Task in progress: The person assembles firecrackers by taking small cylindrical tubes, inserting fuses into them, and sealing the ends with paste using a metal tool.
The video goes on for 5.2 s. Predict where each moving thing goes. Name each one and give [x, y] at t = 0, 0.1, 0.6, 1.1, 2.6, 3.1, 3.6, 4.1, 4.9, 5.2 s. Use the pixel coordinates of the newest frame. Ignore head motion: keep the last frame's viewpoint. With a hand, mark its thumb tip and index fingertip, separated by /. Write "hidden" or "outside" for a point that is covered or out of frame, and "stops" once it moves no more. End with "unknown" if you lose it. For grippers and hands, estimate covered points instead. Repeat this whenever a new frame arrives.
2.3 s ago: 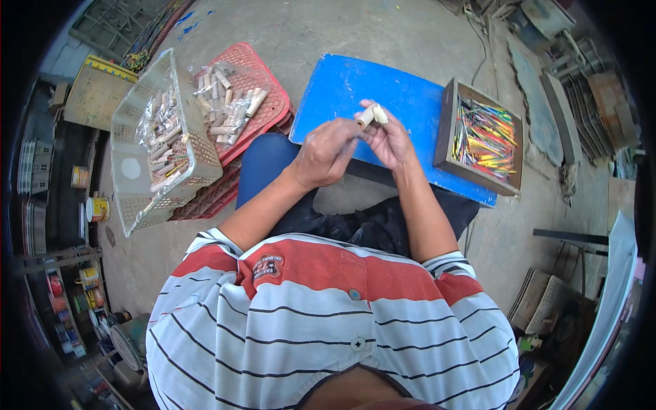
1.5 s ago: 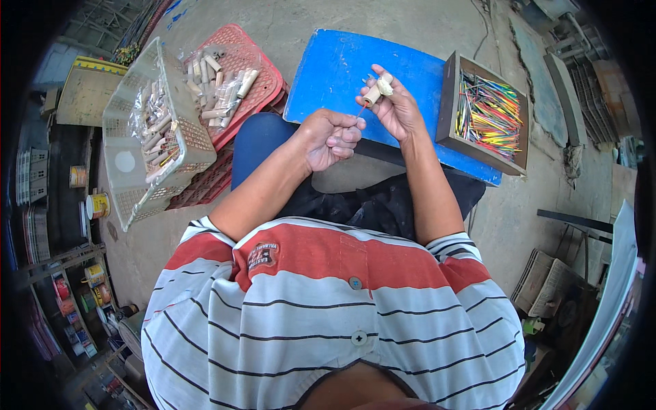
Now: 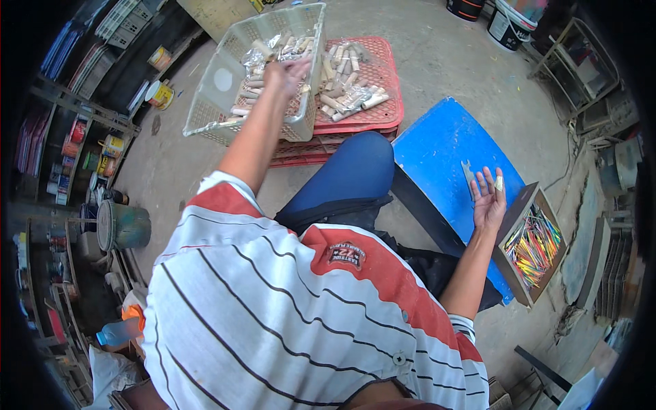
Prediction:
small cardboard tube: hidden hidden hidden hidden [453, 124] [459, 153] [460, 175] [459, 171] [428, 136] [447, 161]
left hand: [282, 64]/[293, 62] [261, 74]/[270, 72] [253, 80]/[246, 86] [367, 69]/[366, 63] [451, 131]/[449, 117] [458, 161]/[460, 151] [459, 178]/[462, 170] [458, 177]/[459, 168] [429, 145]/[429, 138] [448, 167]/[450, 157]
right hand: [500, 180]/[497, 169] [500, 180]/[497, 169] [498, 182]/[498, 171] [493, 179]/[491, 171] [473, 216]/[481, 214] [546, 271]/[550, 264] [522, 258]/[523, 251] [531, 259]/[528, 260] [535, 269]/[535, 266] [539, 244]/[539, 239]

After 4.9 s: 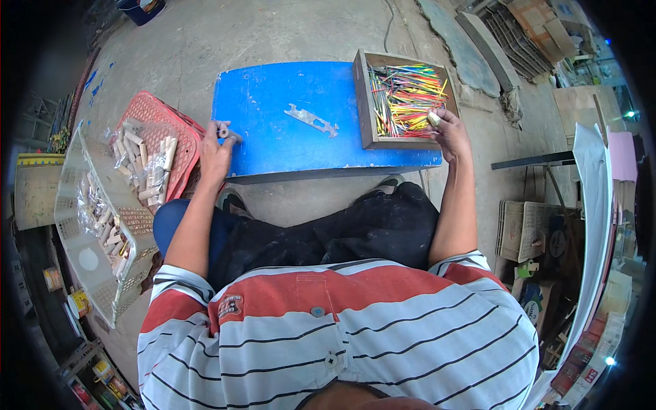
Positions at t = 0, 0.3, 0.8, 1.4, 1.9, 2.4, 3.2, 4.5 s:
small cardboard tube: [223, 133] [258, 131] [260, 131] [265, 132] [266, 131] [269, 130] [258, 130] [267, 127]
thin fuse stick: hidden hidden [329, 79] [325, 95] [304, 101] [275, 116] [274, 106] [263, 117]
left hand: [232, 137]/[226, 133] [266, 132]/[259, 124] [273, 130]/[266, 120] [280, 132]/[278, 124] [281, 132]/[280, 125] [283, 131]/[279, 124] [269, 126]/[265, 111] [261, 105]/[264, 111]
right hand: [432, 116]/[430, 113] [410, 98]/[406, 94] [328, 106]/[325, 93] [350, 74]/[340, 71] [326, 81]/[318, 82] [283, 106]/[279, 105] [277, 115]/[276, 114] [278, 132]/[275, 125]

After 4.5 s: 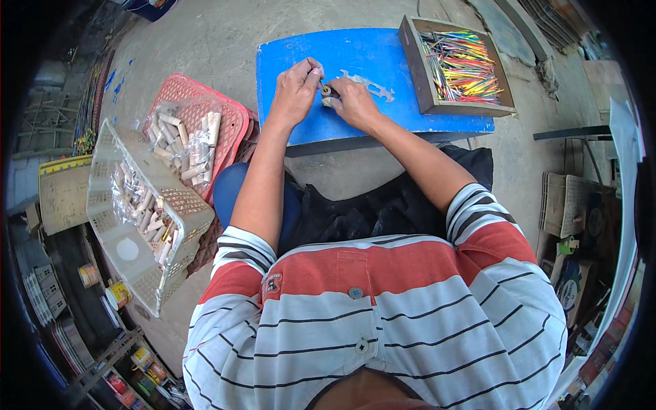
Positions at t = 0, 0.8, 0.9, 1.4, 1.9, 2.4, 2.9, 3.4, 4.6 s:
flat metal wrench: [370, 86] [370, 86] [370, 86] [370, 86] [361, 84] [363, 73] [353, 44] [344, 49] [424, 12]
thin fuse stick: [320, 81] [318, 77] [318, 78] [320, 75] [329, 74] [327, 72] [329, 72] stops
left hand: [317, 69]/[320, 75] [318, 70]/[321, 76] [318, 70]/[321, 76] [323, 74]/[323, 78] [332, 77]/[330, 81] [329, 74]/[328, 80] [334, 75]/[331, 80] stops
right hand: [333, 98]/[329, 91] [332, 98]/[330, 92] [331, 99]/[330, 92] [348, 93]/[344, 86] [388, 91]/[387, 87] [389, 77]/[387, 79] [393, 50]/[391, 59] [392, 42]/[390, 49] [399, 40]/[397, 48]

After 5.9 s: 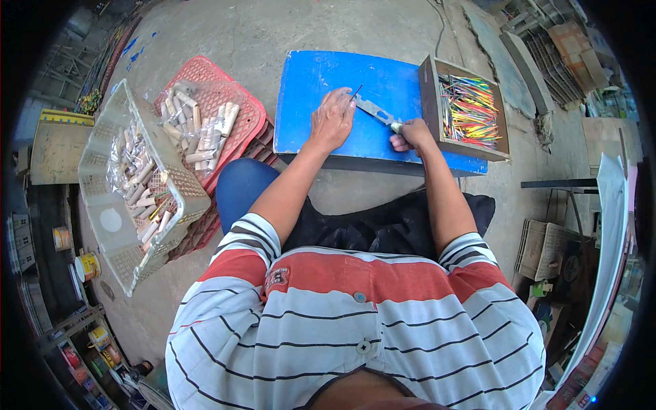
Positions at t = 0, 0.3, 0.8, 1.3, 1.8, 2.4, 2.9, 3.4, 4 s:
flat metal wrench: [376, 112] [361, 104] [361, 104] [366, 107] [368, 110] [384, 74] [438, 46] [399, 69] [455, 63]
thin fuse stick: [356, 93] [357, 106] [358, 105] [351, 107] [342, 95] [345, 95] [346, 96] [347, 95] hidden
left hand: [353, 103]/[352, 98] [355, 112]/[354, 104] [351, 119]/[345, 114] [350, 116]/[346, 108] [344, 103]/[348, 102] [347, 103]/[348, 108] [346, 103]/[348, 108] [350, 102]/[350, 106] [133, 189]/[133, 188]
right hand: [398, 126]/[393, 128] [378, 108]/[371, 95] [374, 101]/[367, 95] [365, 102]/[358, 96] [393, 123]/[395, 120] [405, 91]/[399, 91] [424, 79]/[414, 80] [423, 82]/[420, 83] [471, 94]/[467, 93]

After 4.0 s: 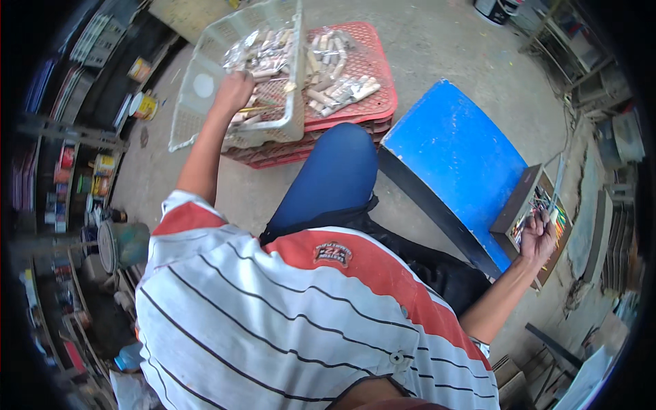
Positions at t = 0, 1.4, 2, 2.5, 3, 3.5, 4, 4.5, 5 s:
small cardboard tube: hidden hidden [451, 83] [472, 170] stops
flat metal wrench: [557, 184] [527, 188] [499, 185] [505, 189] stops
left hand: [252, 75]/[250, 75] [372, 67]/[360, 63] [433, 81]/[438, 91] [454, 183]/[460, 176] [449, 184]/[457, 177] [449, 185]/[457, 175] [454, 178]/[460, 169] [484, 205]/[505, 203] [480, 181]/[487, 178]
right hand: [551, 217]/[549, 213] [521, 196]/[516, 192] [487, 191]/[493, 194] [552, 237]/[555, 232] [525, 242]/[526, 240] [537, 247]/[538, 244] [564, 236]/[567, 232] [494, 181]/[498, 166] [477, 177]/[477, 164]

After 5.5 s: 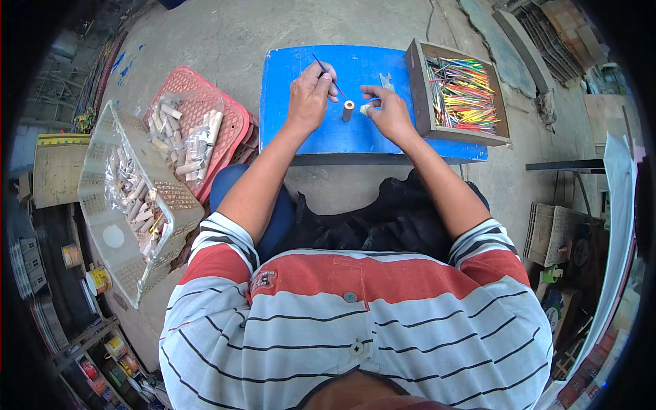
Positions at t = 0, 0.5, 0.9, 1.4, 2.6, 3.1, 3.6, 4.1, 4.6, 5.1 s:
flat metal wrench: [387, 84] [387, 84] [387, 84] [387, 84] [389, 90] [385, 94] [387, 94] [392, 61] [372, 76] [377, 70]
thin fuse stick: [327, 75] [339, 80] [342, 85] [345, 87] [346, 87] [346, 89] [351, 91] stops
left hand: [328, 75]/[335, 78] [341, 84]/[343, 88] [343, 88]/[344, 91] [346, 91]/[346, 91] [348, 93]/[347, 94] stops
right hand: [370, 105]/[363, 88] [355, 114]/[350, 102] [355, 111]/[350, 101] [354, 113]/[349, 104] [395, 105]/[397, 108] [395, 110]/[398, 108] [394, 110]/[396, 106] [421, 82]/[415, 87] [412, 82]/[409, 87] [417, 74]/[413, 79]

